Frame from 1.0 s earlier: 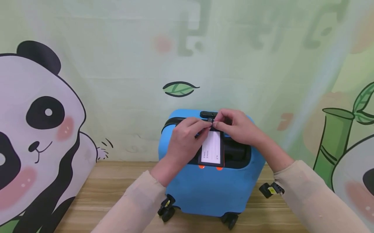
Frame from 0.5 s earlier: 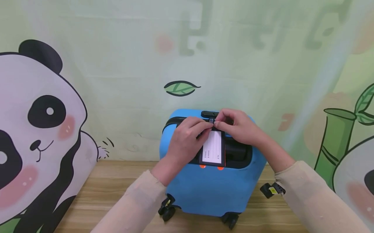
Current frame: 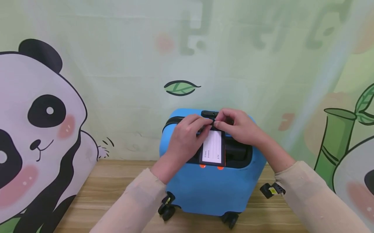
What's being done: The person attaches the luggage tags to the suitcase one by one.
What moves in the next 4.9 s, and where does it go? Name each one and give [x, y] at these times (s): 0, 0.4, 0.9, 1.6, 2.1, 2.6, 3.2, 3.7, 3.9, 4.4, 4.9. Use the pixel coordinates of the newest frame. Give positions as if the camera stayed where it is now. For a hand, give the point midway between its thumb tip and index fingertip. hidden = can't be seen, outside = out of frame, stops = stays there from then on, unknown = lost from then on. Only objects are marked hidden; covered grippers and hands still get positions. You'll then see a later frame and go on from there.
left hand: [208, 125] [208, 123] [209, 123] [209, 122] [208, 120] [207, 118] stops

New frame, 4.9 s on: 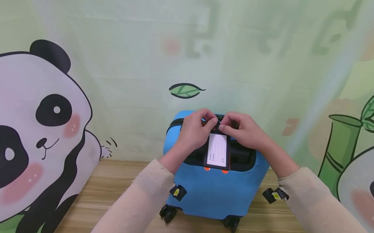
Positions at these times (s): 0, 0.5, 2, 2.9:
left hand: [213, 120] [213, 121] [212, 120] [194, 125]
right hand: [216, 128] [216, 128] [215, 126] [242, 128]

